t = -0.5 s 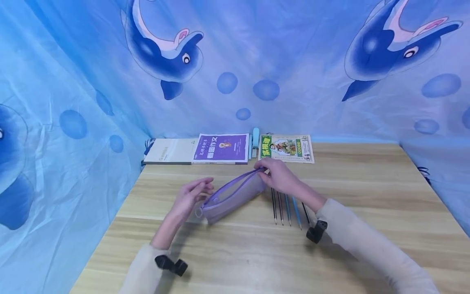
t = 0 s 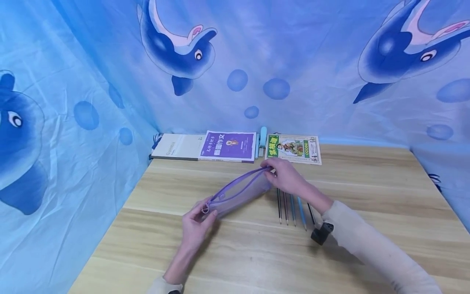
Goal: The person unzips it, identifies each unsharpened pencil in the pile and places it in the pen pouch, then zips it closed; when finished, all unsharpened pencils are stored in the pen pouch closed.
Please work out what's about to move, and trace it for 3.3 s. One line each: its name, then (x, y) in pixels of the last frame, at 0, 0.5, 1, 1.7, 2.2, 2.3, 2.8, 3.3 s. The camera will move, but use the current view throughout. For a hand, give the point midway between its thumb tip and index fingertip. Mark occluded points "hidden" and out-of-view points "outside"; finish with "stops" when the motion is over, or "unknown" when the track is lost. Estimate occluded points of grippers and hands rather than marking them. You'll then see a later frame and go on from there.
left hand: (210, 209) (210, 207) (209, 208) (208, 204) (202, 203) (202, 203) (197, 199) (197, 193)
right hand: (259, 171) (237, 180) (195, 210) (202, 201) (219, 194) (226, 190) (263, 174) (270, 189)

